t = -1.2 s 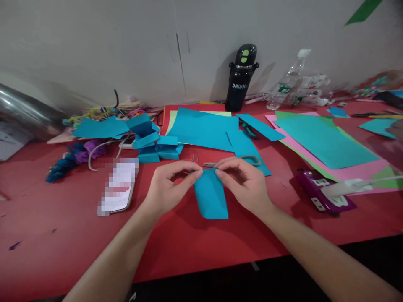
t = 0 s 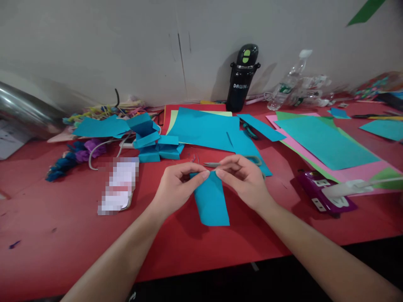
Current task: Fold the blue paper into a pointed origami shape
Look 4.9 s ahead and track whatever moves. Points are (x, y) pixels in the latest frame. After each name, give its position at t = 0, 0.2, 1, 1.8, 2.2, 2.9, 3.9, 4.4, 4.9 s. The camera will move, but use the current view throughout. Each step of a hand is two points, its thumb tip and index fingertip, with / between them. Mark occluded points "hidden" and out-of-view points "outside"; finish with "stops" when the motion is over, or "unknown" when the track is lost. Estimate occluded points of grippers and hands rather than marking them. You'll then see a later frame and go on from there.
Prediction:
folded blue paper: (212, 199) (208, 197) (210, 199) (212, 185) (212, 176) (223, 166) (206, 173) (206, 171) (214, 166)
left hand: (209, 174)/(210, 174) (205, 172)/(206, 171) (209, 174)/(209, 174) (209, 169)/(198, 182) (206, 169)/(202, 178) (215, 184)/(214, 154) (200, 166)/(199, 171) (197, 171)/(192, 181) (201, 166)/(212, 179)
right hand: (219, 173)/(221, 165) (217, 175)/(217, 170) (217, 174)/(216, 179) (226, 164)/(224, 169) (230, 161)/(227, 165) (238, 152)/(237, 160) (225, 163)/(225, 169) (226, 161)/(226, 167) (230, 155)/(234, 163)

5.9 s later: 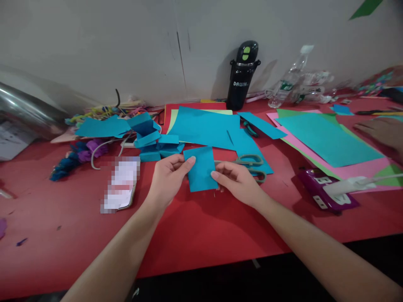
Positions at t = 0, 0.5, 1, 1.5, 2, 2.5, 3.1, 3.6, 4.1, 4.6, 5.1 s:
folded blue paper: (201, 169) (201, 169) (215, 180) (220, 166) (217, 177) (209, 169) (218, 159) (221, 180) (204, 193) (199, 197) (199, 204)
left hand: (196, 158)/(192, 169) (188, 153)/(188, 155) (210, 168)/(207, 176) (209, 169)/(208, 176) (229, 198)/(224, 165) (197, 177)/(201, 164) (193, 170)/(197, 158) (204, 170)/(204, 166) (198, 173)/(202, 166) (198, 179)/(203, 172) (198, 180)/(198, 186)
right hand: (212, 174)/(217, 180) (212, 174)/(212, 183) (220, 164)/(232, 180) (234, 155)/(246, 173) (215, 181)/(215, 160) (228, 160)/(232, 145) (235, 155)/(230, 149) (219, 167)/(218, 167) (221, 168)/(217, 155) (220, 170)/(215, 160) (224, 176)/(213, 180)

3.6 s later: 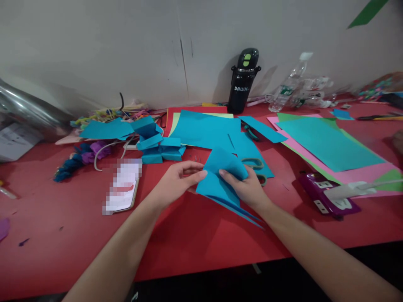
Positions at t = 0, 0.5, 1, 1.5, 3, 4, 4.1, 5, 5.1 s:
folded blue paper: (222, 183) (205, 195) (200, 199) (200, 206) (202, 174) (235, 153) stops
left hand: (205, 173)/(206, 168) (200, 176)/(203, 169) (199, 182)/(204, 174) (199, 183)/(200, 189) (191, 157)/(193, 161) (201, 168)/(208, 160) (202, 170)/(210, 162) (209, 171)/(212, 161) (208, 170)/(212, 161)
right hand: (220, 170)/(220, 170) (222, 171)/(219, 158) (221, 173)/(216, 163) (225, 179)/(215, 183) (213, 180)/(214, 172) (212, 180)/(206, 175) (212, 179)/(206, 176) (217, 173)/(215, 174) (217, 173)/(215, 174)

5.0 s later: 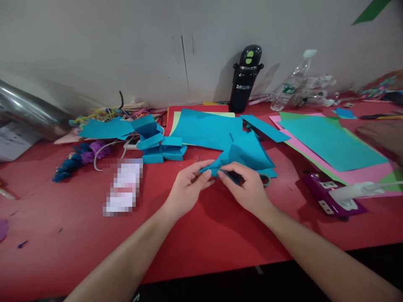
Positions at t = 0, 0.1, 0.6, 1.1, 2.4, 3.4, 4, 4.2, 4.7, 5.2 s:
folded blue paper: (239, 156) (239, 156) (240, 155) (239, 156) (240, 156) (239, 156) (218, 145) (218, 135) (232, 142) (220, 137)
left hand: (212, 171)/(215, 161) (211, 171)/(215, 161) (208, 171)/(213, 159) (208, 170)/(214, 159) (211, 171)/(214, 160) (205, 164)/(208, 153) (193, 156)/(191, 145) (187, 152)/(184, 143) (195, 157)/(194, 147) (187, 153)/(185, 144)
right hand: (220, 174)/(218, 174) (220, 174)/(218, 174) (220, 173)/(219, 174) (219, 176)/(215, 177) (220, 173)/(218, 175) (219, 173)/(218, 175) (226, 167)/(236, 169) (215, 173)/(223, 170) (219, 171)/(219, 165) (233, 160)/(243, 164)

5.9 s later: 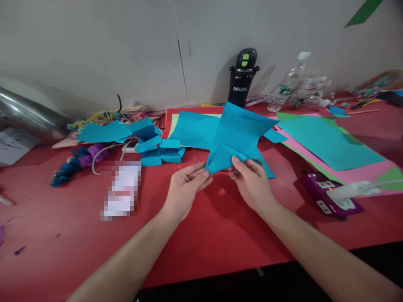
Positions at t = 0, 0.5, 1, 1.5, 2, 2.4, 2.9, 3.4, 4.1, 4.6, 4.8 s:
folded blue paper: (237, 138) (236, 143) (239, 137) (228, 140) (232, 144) (231, 143) (225, 140) (244, 139) (241, 140) (233, 143) (230, 143)
left hand: (210, 171)/(209, 161) (218, 179)/(219, 174) (218, 178)/(220, 173) (212, 175)/(210, 171) (205, 174)/(202, 170) (202, 173)/(199, 170) (207, 173)/(203, 168) (221, 186)/(217, 172) (217, 180)/(217, 176) (222, 183)/(223, 188) (219, 180)/(216, 190)
right hand: (233, 158)/(238, 171) (215, 176)/(215, 176) (222, 168)/(227, 178) (237, 158)/(247, 154) (227, 167)/(230, 169) (229, 167)/(233, 174) (232, 160)/(241, 149) (224, 165)/(231, 173) (223, 169)/(229, 175) (219, 175)/(224, 180) (230, 160)/(238, 171)

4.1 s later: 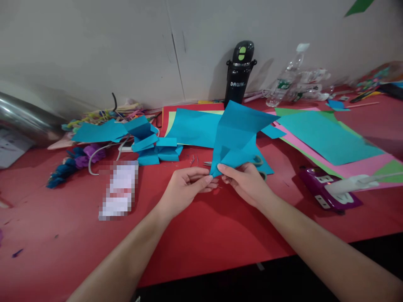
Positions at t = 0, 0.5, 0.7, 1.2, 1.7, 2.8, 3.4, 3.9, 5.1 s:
folded blue paper: (238, 137) (229, 140) (227, 140) (227, 139) (222, 135) (219, 150) (203, 168) (208, 187) (197, 196)
left hand: (214, 177)/(214, 174) (219, 180)/(220, 185) (216, 178)/(214, 187) (216, 178)/(217, 185) (213, 177)/(210, 187) (214, 184)/(211, 195) (207, 177)/(206, 164) (202, 169)/(197, 175) (200, 164)/(197, 165)
right hand: (220, 166)/(226, 172) (216, 172)/(221, 178) (227, 157)/(235, 168) (213, 175)/(219, 181) (234, 153)/(237, 168) (233, 154)/(233, 172) (217, 171)/(215, 171) (218, 169)/(217, 177) (218, 182)/(201, 170)

